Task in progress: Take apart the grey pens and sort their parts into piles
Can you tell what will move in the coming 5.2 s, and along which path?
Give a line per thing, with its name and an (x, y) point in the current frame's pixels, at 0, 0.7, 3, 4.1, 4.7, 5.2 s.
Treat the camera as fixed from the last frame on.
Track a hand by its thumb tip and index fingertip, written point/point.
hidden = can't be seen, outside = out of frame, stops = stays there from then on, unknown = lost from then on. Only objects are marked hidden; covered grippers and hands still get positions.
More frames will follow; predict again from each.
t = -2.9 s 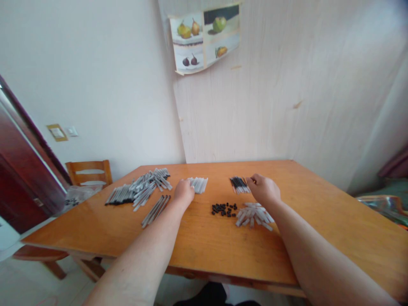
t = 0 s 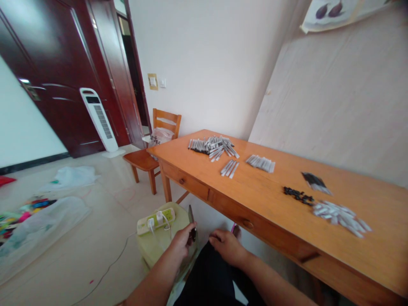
black smartphone: (191, 220) (207, 224) (220, 225) (224, 224) (226, 227) (223, 223)
left hand: (197, 223)/(197, 230) (218, 244)/(209, 225) (202, 218)/(214, 215) (209, 219)/(222, 214) (210, 219)/(223, 216) (207, 215)/(223, 215)
right hand: (211, 238)/(210, 245) (215, 224)/(210, 226) unknown

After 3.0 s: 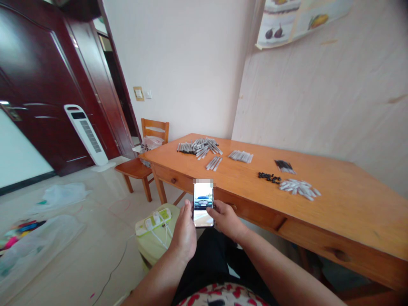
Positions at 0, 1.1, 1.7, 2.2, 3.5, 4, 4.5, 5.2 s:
black smartphone: (203, 204) (207, 203) (208, 205) (206, 203) (209, 205) (211, 207) (209, 208) (207, 206)
left hand: (189, 201)/(201, 200) (194, 200)/(206, 197) (195, 200)/(207, 199) (192, 198)/(207, 198) (195, 202)/(206, 201) (203, 211)/(206, 207) (194, 203)/(206, 202) (193, 202)/(206, 201)

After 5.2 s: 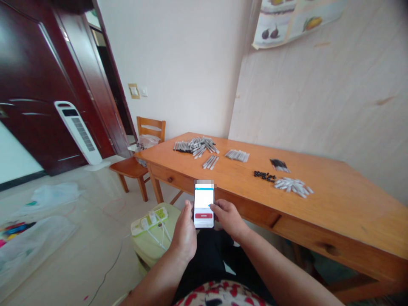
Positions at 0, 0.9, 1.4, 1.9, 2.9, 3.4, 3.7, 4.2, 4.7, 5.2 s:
black smartphone: (204, 205) (202, 204) (198, 201) (194, 204) hidden (180, 215) (180, 214) (180, 215) stops
left hand: (190, 201)/(203, 200) (189, 199)/(202, 198) (184, 196)/(198, 196) (196, 204)/(194, 200) unknown
right hand: (211, 205)/(211, 212) (212, 205)/(209, 211) (208, 212)/(205, 219) (208, 223)/(201, 224) (221, 194)/(216, 191) (241, 176)/(240, 172) (240, 181)/(241, 176) stops

